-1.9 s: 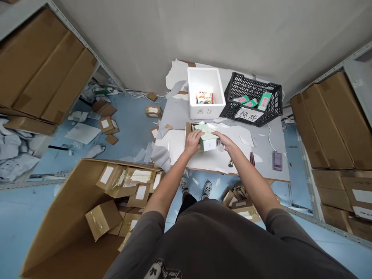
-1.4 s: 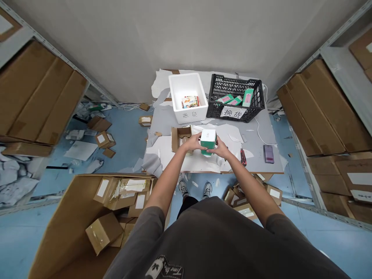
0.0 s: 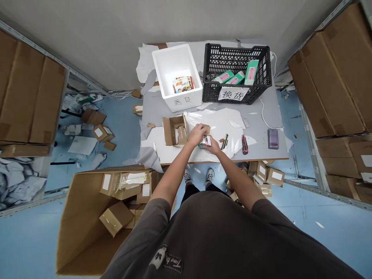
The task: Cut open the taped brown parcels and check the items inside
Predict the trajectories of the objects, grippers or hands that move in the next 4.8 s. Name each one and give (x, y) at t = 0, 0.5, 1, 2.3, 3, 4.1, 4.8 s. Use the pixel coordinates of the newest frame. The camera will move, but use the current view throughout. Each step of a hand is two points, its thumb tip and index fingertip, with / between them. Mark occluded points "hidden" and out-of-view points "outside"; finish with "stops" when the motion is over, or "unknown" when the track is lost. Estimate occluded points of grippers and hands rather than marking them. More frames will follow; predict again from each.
green and white product box: (205, 142) (206, 141) (205, 140) hidden (202, 149) stops
pink tumbler: hidden hidden (205, 140) (204, 130) (184, 123) (185, 126) (182, 127)
left hand: (203, 134)/(208, 131) (202, 145)/(205, 134) (206, 147)/(202, 134) unknown
right hand: (202, 146)/(205, 137) (204, 147)/(207, 136) (210, 138)/(211, 132) (208, 125)/(213, 115) (192, 149)/(189, 117) (186, 157)/(190, 120) (181, 157)/(189, 119)

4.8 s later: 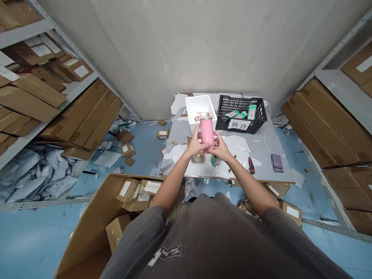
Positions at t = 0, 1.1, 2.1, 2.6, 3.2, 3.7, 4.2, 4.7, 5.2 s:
pink tumbler: (207, 134) (209, 134) (217, 145) (219, 146) (217, 154) (215, 155) hidden hidden hidden
left hand: (210, 144)/(198, 122) (212, 143)/(202, 121) (218, 139)/(221, 133) (218, 144)/(221, 137) (217, 155)/(220, 152) (209, 154)/(208, 150) (214, 158)/(215, 153) (216, 161)/(216, 156) (214, 162)/(216, 158)
right hand: (206, 150)/(212, 130) (207, 151)/(213, 130) (222, 156)/(221, 144) (220, 152)/(221, 154) (218, 152)/(219, 156) (218, 153)/(218, 155) (218, 157)/(217, 154) (219, 159)/(218, 157) (220, 161)/(218, 158)

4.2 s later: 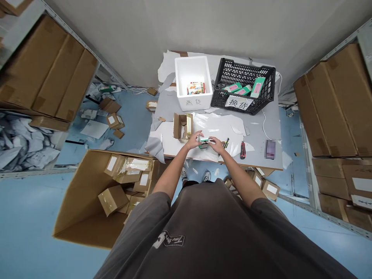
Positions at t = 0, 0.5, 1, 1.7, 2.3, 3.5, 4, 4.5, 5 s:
open brown cardboard box: (184, 126) (184, 126) (184, 126) (184, 126) (184, 126) (184, 126) (182, 127) (187, 127) (267, 158)
green and white product box: (203, 142) (205, 142) (206, 141) (207, 136) (264, 77) (261, 83) stops
left hand: (202, 143)/(204, 137) (204, 146)/(205, 141) (202, 147)/(204, 143) (204, 138)/(207, 129) (263, 80)/(271, 68) (196, 107)/(200, 92) (178, 145)/(181, 141) (180, 143)/(182, 144) (245, 169)/(247, 170)
right hand: (207, 143)/(206, 139) (208, 145)/(207, 141) (208, 146)/(207, 142) (207, 139)/(207, 130) (265, 81)/(270, 69) (216, 104)/(218, 87) (188, 144)/(186, 135) (192, 144)/(193, 139) (259, 177)/(265, 172)

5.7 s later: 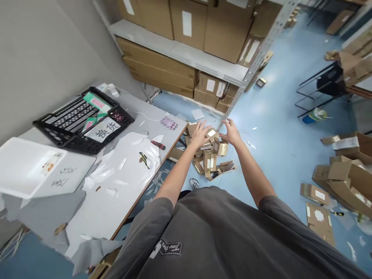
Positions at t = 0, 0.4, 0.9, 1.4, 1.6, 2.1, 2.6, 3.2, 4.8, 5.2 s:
taped brown parcel with white label: outside outside outside outside outside outside outside outside (90, 244) (122, 198)
left hand: (208, 137)/(211, 127) (152, 156)/(143, 146) outside outside outside outside outside outside (121, 241)/(99, 245) (137, 206)/(125, 201)
right hand: (220, 135)/(220, 121) (168, 140)/(159, 127) outside outside outside outside outside outside (126, 234)/(94, 248) (143, 197)/(126, 199)

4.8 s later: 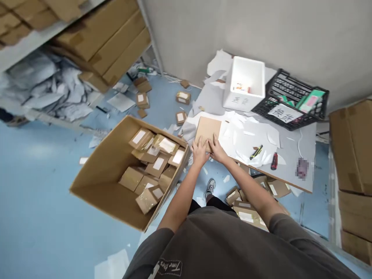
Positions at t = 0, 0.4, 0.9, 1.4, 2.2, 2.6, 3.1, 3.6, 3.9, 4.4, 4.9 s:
taped brown parcel with white label: (208, 133) (227, 140) (229, 137) (224, 130) (229, 126) (230, 125) (226, 127) (230, 127) (231, 119) (227, 133) (223, 133)
left hand: (208, 154)/(207, 140) (224, 154)/(226, 143) (226, 152)/(219, 136) (218, 142)/(217, 131) (229, 129)/(226, 119) (228, 127)/(228, 121) (224, 142)/(225, 131) (227, 120)/(225, 114) (228, 134)/(230, 124) (226, 122)/(228, 117) (221, 146)/(225, 133)
right hand: (209, 154)/(206, 137) (228, 157)/(227, 143) (233, 151)/(238, 140) (225, 144)/(227, 135) (236, 125)/(236, 119) (237, 127)/(234, 122) (231, 140)/(229, 131) (238, 124)/(237, 117) (234, 134)/(231, 124) (238, 126)/(235, 121) (245, 137)/(247, 128)

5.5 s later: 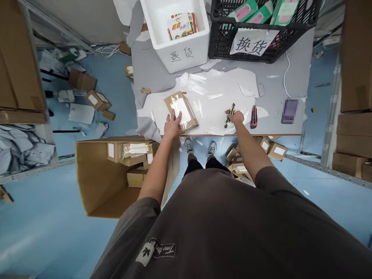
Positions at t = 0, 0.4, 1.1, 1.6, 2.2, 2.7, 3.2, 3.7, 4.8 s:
taped brown parcel with white label: (181, 112) (184, 113) (186, 113) (186, 112) (187, 112) (190, 113) (186, 111) (183, 117) (183, 116)
yellow and black utility knife: (230, 115) (221, 95) (173, 104) (172, 103) (178, 111) (194, 130) (207, 123) (209, 125) (209, 126)
left hand: (189, 131)/(181, 113) (184, 123)/(176, 106) (185, 119)/(177, 99) (185, 118)/(177, 99) (186, 119)/(177, 100) (186, 118)/(177, 100) (189, 124)/(193, 112) (192, 128)/(194, 118) (194, 121)/(196, 111)
right hand: (228, 116)/(233, 115) (221, 97)/(226, 94) (184, 108)/(185, 102) (184, 110)/(185, 101) (191, 124)/(193, 116) (202, 136)/(201, 131) (211, 126)/(212, 121) (208, 122)/(209, 127) (206, 123)/(212, 128)

